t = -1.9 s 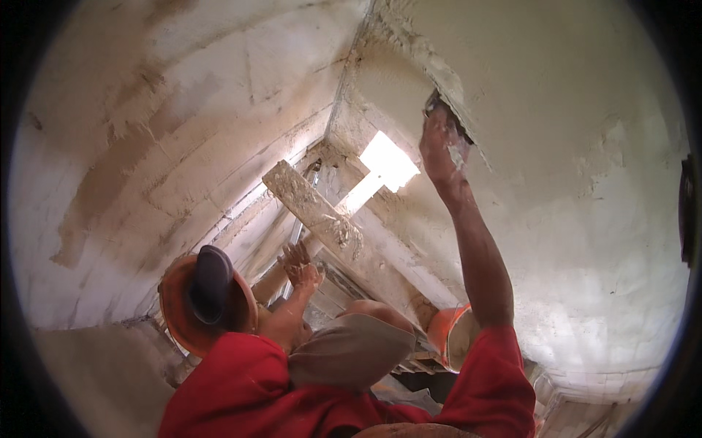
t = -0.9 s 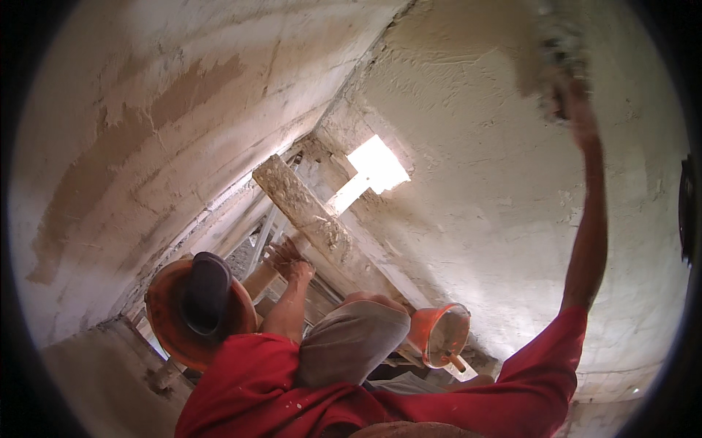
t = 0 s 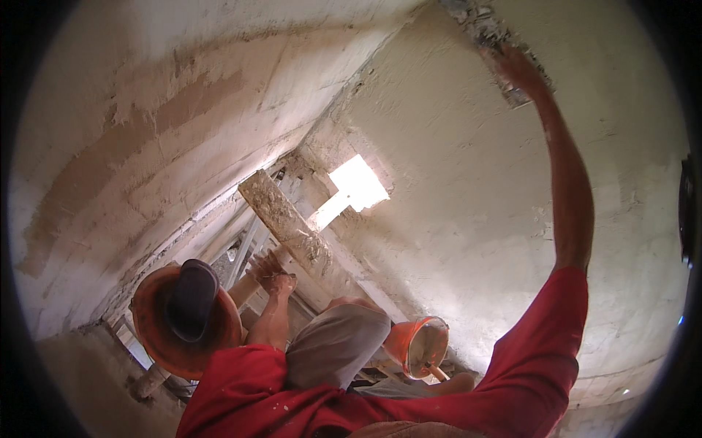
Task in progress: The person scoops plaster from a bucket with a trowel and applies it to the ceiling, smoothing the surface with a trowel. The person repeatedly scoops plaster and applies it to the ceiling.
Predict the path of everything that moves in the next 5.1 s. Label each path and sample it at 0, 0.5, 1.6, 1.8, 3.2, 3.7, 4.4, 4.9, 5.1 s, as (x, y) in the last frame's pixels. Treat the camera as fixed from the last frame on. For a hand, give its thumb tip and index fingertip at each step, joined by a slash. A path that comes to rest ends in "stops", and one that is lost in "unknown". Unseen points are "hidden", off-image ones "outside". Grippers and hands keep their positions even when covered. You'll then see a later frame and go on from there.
large rectangular plastering trowel: (497, 48) (572, 36) (358, 143) (376, 129) (487, 79) (384, 120) (386, 115) (485, 190) (527, 231)
right hand: (487, 51)/(499, 59) (564, 10)/(566, 19) (349, 157)/(363, 144) (382, 144)/(366, 131) (483, 63)/(482, 53) (397, 143)/(367, 128) (397, 135)/(377, 121) unknown

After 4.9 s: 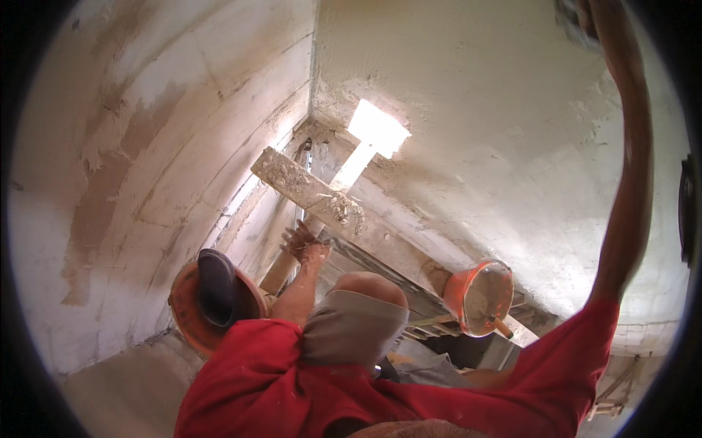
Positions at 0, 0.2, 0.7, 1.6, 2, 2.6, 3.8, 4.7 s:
large rectangular plastering trowel: (499, 90) (568, 132) (534, 243) (479, 212) (478, 240) (478, 242) (477, 240) (470, 241)
small scooping trowel with orange handle: (497, 323) (497, 323) (497, 323) (490, 313) (509, 312) (490, 309) (497, 315) (481, 317)
left hand: (318, 243)/(293, 229) (316, 249)/(299, 234) (515, 249)/(501, 251) (478, 224)/(472, 226) (478, 244)/(470, 243) (476, 259)/(474, 244) (476, 255)/(474, 243) (468, 261)/(467, 245)

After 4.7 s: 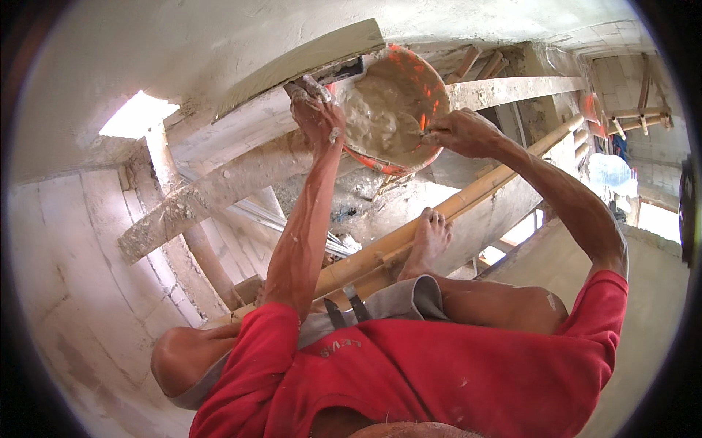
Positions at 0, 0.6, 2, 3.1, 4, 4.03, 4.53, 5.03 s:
large rectangular plastering trowel: (304, 68) (284, 63) (418, 85) (309, 34) (107, 150) (106, 151) (76, 129) hidden
small scooping trowel with orange handle: (419, 134) (438, 114) (485, 36) (430, 145) stops
left hand: (330, 88)/(304, 76) (302, 91)/(290, 79) (387, 121)/(385, 83) (306, 86)/(294, 58) (104, 166)/(109, 151) (104, 162)/(108, 150) (64, 132)/(69, 127) unknown
right hand: (435, 139)/(438, 138) (476, 124)/(466, 129) (490, 106)/(492, 67) (445, 139)/(444, 135) (463, 85)/(466, 53) (463, 88)/(466, 53) (263, 118)/(239, 77) (62, 139)/(39, 115)

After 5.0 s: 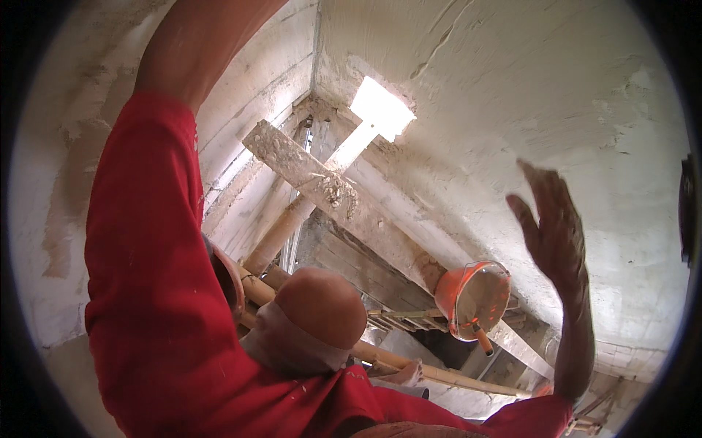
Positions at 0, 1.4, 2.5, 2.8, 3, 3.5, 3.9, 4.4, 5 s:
large rectangular plastering trowel: hidden (396, 61) outside (384, 56) (372, 87) (399, 13) (368, 71) (372, 74) (373, 26)
left hand: outside (323, 156)/(296, 147) (306, 206)/(299, 205) (303, 207)/(296, 203) (310, 208)/(299, 203) (304, 203)/(297, 204) (307, 208)/(299, 205) (309, 207)/(300, 201) (304, 223)/(307, 221)
right hand: (519, 197)/(529, 162) (374, 87)/(370, 70) outside (390, 83)/(386, 76) (364, 103)/(366, 92) (382, 38)/(394, 30) (365, 89)/(369, 76) (361, 96)/(373, 88) (396, 33)/(381, 26)

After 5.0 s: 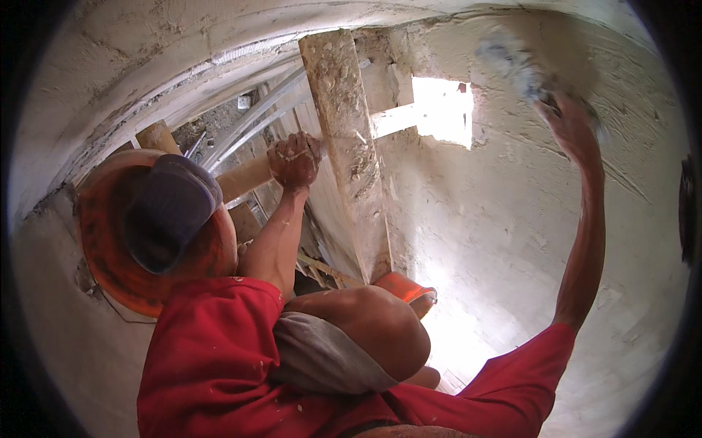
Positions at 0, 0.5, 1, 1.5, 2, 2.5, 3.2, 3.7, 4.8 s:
large rectangular plastering trowel: (540, 83) (459, 43) (461, 65) (547, 46) (509, 52) (448, 66) (539, 56) (677, 175) (564, 86)
left hand: (287, 151)/(292, 151) (314, 149)/(308, 139) (285, 145)/(291, 150) (290, 148)/(297, 150) (295, 152)/(307, 150) (295, 145)/(303, 144) (317, 148)/(306, 133) (311, 146)/(304, 137) (308, 144)/(300, 133)
right hand: (547, 112)/(545, 92) (469, 42)/(456, 33) (470, 62)/(458, 55) (548, 45)/(559, 28) (517, 58)/(530, 43) (431, 70)/(438, 57) (527, 53)/(537, 31) (668, 182)/(670, 170) (541, 87)/(557, 90)

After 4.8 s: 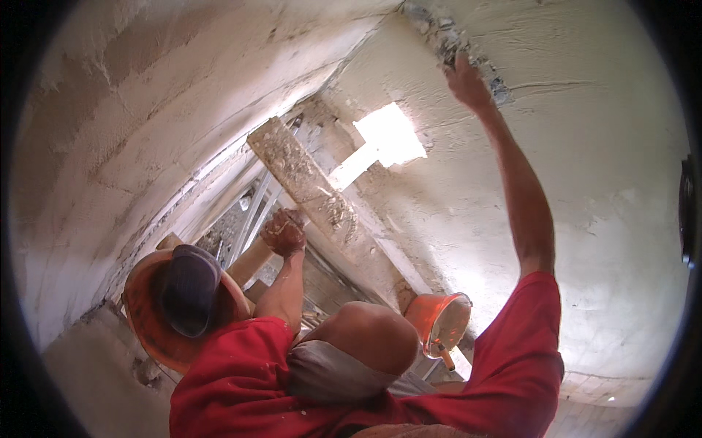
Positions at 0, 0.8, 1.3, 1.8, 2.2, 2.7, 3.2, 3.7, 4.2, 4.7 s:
large rectangular plastering trowel: (456, 50) hidden (456, 128) (602, 106) (447, 126) (482, 98) (553, 80) (371, 105) (455, 46) (647, 62)
right hand: (439, 66)/(455, 58) (614, 63)/(624, 43) (445, 151)/(458, 139) (602, 117)/(596, 110) (439, 143)/(448, 136) (485, 131)/(485, 114) (541, 120)/(543, 104) (367, 124)/(376, 117) (442, 65)/(453, 68) unknown

